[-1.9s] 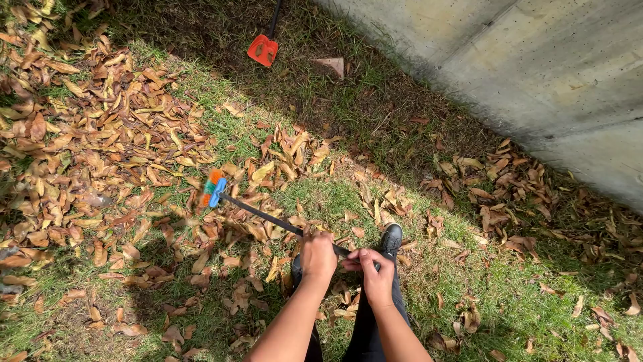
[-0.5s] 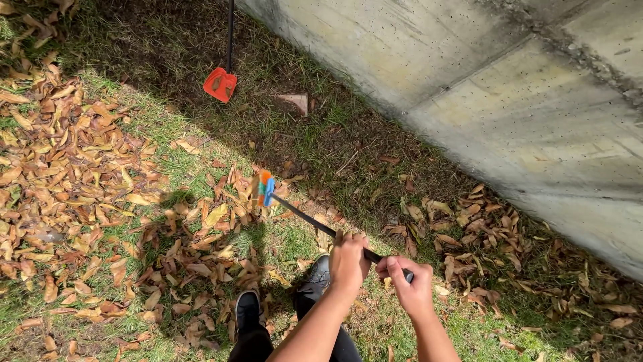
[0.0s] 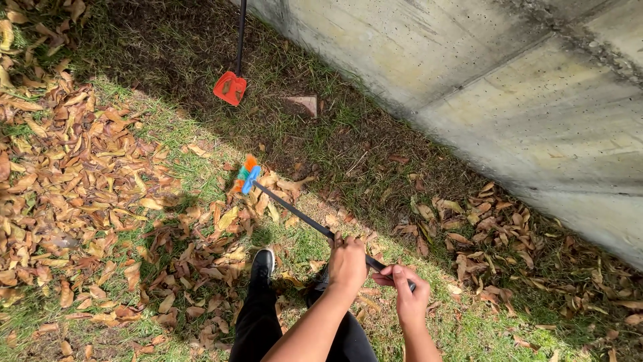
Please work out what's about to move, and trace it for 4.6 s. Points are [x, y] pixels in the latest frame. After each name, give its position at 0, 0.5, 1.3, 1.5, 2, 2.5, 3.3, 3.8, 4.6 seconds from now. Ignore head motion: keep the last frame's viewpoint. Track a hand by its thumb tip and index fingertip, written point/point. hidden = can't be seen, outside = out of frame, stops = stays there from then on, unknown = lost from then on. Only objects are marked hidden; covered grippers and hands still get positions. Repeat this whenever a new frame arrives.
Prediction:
broom with black handle and blue-orange head: [294, 211] [259, 215] [252, 216] [290, 202] [233, 230] [206, 237] [221, 222] [327, 210] [323, 188]
left hand: [351, 249]/[354, 246] [318, 249]/[320, 246] [323, 238]/[322, 241] [334, 225]/[330, 234] [299, 248]/[297, 254] [274, 265]/[277, 259] [285, 243]/[283, 241] [362, 236]/[356, 229] [349, 215]/[352, 223]
right hand: [397, 266]/[384, 269] [349, 258]/[339, 262] [346, 251]/[338, 256] [330, 247]/[330, 247] [316, 271]/[310, 275] [301, 278]/[293, 283] [303, 260]/[296, 264] [350, 247]/[355, 250] [341, 228]/[345, 229]

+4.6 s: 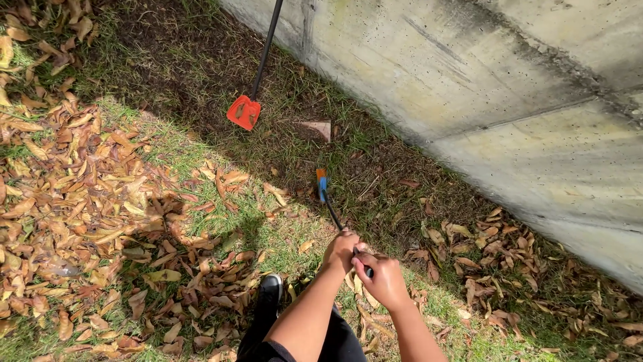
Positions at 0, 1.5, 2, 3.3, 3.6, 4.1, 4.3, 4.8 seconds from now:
broom with black handle and blue-orange head: [333, 214] [269, 255] [281, 272] [281, 260] [256, 263] [215, 281] [251, 258] [282, 230]
left hand: [358, 240]/[361, 247] [326, 273]/[329, 279] [324, 275]/[330, 280] [323, 277]/[326, 277] [321, 281]/[322, 278] [289, 275]/[290, 275] [310, 257]/[309, 264] [327, 241]/[324, 244]
right hand: [356, 261]/[360, 261] [339, 282]/[336, 284] [333, 294]/[333, 297] [331, 290]/[330, 295] [340, 289]/[335, 296] [303, 289]/[301, 295] [314, 277]/[314, 282] [330, 254]/[331, 257]

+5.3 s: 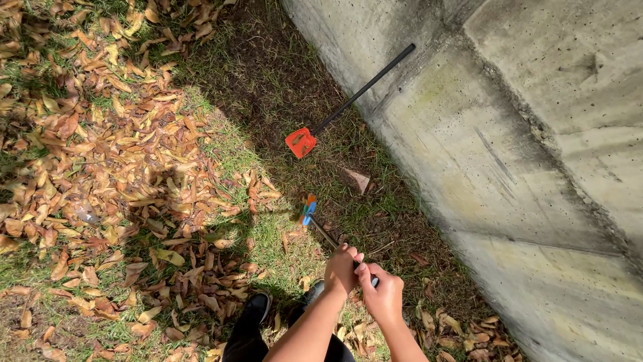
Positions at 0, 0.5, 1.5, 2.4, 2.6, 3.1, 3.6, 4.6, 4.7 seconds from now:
broom with black handle and blue-orange head: [325, 233] [260, 212] [263, 295] [219, 313] [203, 308] [184, 275] [259, 279] [187, 278] [193, 288]
left hand: [357, 261]/[353, 261] [319, 224]/[314, 220] [291, 262]/[291, 261] [248, 268]/[252, 272] [238, 254]/[240, 259] [225, 237]/[228, 243] [273, 246]/[280, 253] [236, 244]/[240, 249] [233, 242]/[237, 249]
right hand: [360, 264]/[358, 267] [340, 226]/[336, 228] [282, 276]/[280, 271] [253, 294]/[250, 290] [240, 278]/[239, 276] [240, 264]/[240, 262] [281, 272]/[276, 271] [248, 267]/[241, 267] [250, 264]/[242, 263]

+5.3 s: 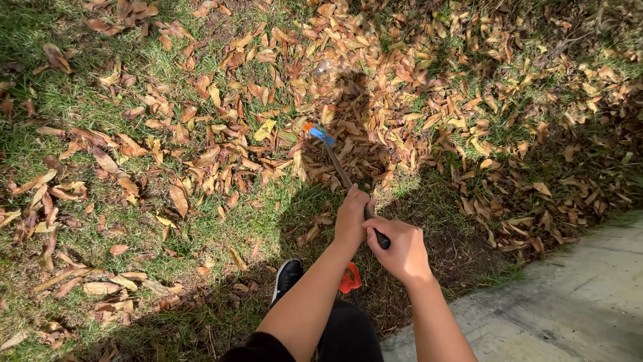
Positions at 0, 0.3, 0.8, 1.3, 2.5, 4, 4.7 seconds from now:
broom with black handle and blue-orange head: [341, 171] [325, 230] [369, 185] [341, 220] [328, 257] [339, 231] [344, 240]
left hand: [372, 200]/[366, 204] [361, 237]/[356, 242] [395, 210]/[389, 215] [364, 235]/[360, 239] [356, 263]/[350, 265] [363, 242]/[357, 247] [363, 249]/[358, 257]
right hand: [370, 231]/[368, 221] [364, 243]/[362, 236] [398, 230]/[397, 222] [373, 246]/[372, 239] [367, 266]/[366, 261] [368, 258]/[367, 252] [366, 264]/[366, 260]

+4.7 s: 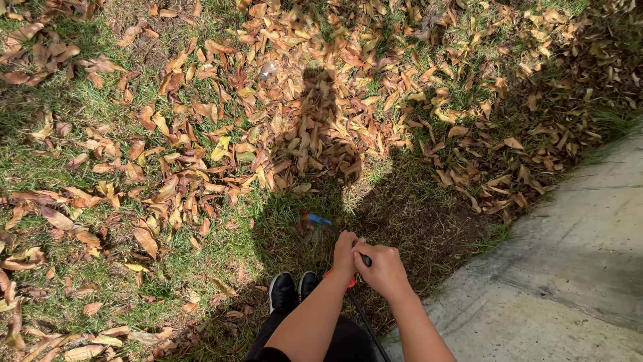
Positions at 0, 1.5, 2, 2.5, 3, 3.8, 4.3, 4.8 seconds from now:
broom with black handle and blue-orange head: [336, 230] [348, 217] [342, 248] [358, 180] [332, 211] [359, 245] [347, 279] [344, 343]
left hand: [360, 236]/[355, 245] [378, 248]/[374, 251] [374, 262]/[369, 262] [398, 224]/[395, 221] [364, 240]/[362, 238] [397, 258]/[395, 242] [406, 284]/[406, 270] [408, 330]/[413, 311]
right hand: [356, 255]/[355, 250] [392, 281]/[390, 280] [383, 263]/[384, 262] [420, 245]/[418, 246] [374, 257]/[372, 255] [390, 309]/[398, 300] outside/[401, 359] outside

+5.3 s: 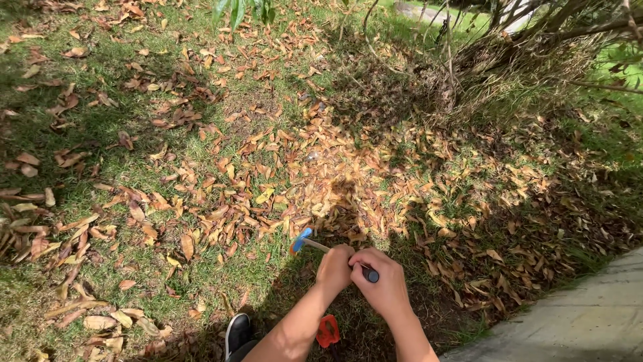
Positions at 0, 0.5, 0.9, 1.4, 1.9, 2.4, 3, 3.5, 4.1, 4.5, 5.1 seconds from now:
broom with black handle and blue-orange head: [318, 246] [259, 250] [180, 257] [149, 274] [223, 230] [185, 276] [199, 218] [149, 265] [216, 210] [233, 212] [215, 224]
left hand: [355, 262]/[354, 259] [299, 264]/[296, 262] [234, 274]/[230, 272] [198, 294]/[194, 287] [246, 251]/[241, 258] [220, 292]/[215, 297] [231, 247]/[228, 250] [189, 293]/[187, 293] [241, 236]/[232, 241] [253, 234]/[247, 237] [245, 244]/[239, 246]
right hand: [356, 266]/[355, 259] [284, 263]/[286, 256] [223, 274]/[221, 272] [201, 284]/[195, 289] [230, 267]/[230, 264] [209, 288]/[209, 286] [222, 256]/[222, 251] [184, 288]/[181, 287] [228, 246]/[228, 244] [237, 236]/[237, 235] [235, 240]/[235, 240]

